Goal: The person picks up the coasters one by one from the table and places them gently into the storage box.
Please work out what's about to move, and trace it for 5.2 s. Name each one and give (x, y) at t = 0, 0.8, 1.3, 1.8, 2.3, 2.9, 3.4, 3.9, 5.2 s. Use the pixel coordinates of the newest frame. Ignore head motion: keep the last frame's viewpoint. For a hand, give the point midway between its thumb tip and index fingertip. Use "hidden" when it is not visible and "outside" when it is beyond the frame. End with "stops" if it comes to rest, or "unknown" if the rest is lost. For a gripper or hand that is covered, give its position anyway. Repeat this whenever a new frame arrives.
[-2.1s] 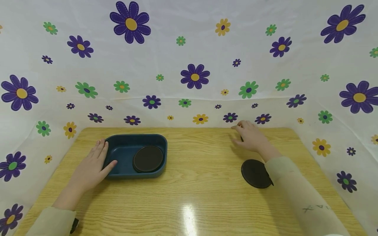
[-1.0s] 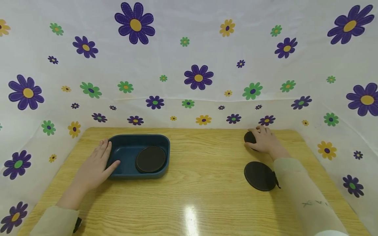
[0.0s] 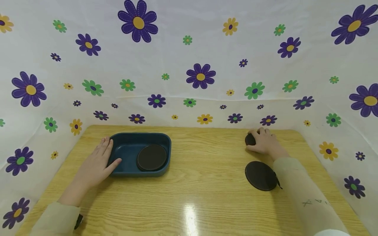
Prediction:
round black coaster: (255, 138) (245, 135) (234, 135) (220, 136) (205, 138) (182, 145) (166, 150) (154, 153) (152, 157)
right hand: (246, 139) (238, 134) (228, 135) (215, 137) (201, 140) (178, 147) (162, 152) (151, 153) (157, 153)

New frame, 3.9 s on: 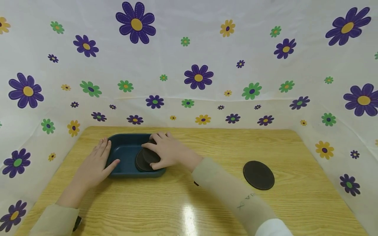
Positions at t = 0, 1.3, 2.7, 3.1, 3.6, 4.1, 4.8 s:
right hand: (149, 154) (156, 153) (201, 166) (214, 166) (231, 165) (243, 170) (245, 171)

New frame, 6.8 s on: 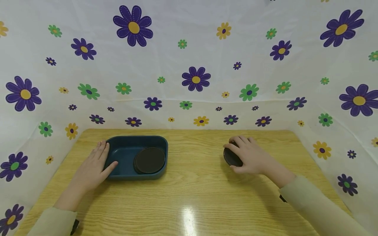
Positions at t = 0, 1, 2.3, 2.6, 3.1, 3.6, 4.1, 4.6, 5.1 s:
round black coaster: (236, 155) (206, 145) (165, 148) (157, 152) (150, 154) (145, 157) (146, 159) stops
right hand: (227, 155) (199, 147) (160, 151) (153, 153) (145, 156) (139, 159) (139, 159) (147, 157) (163, 155)

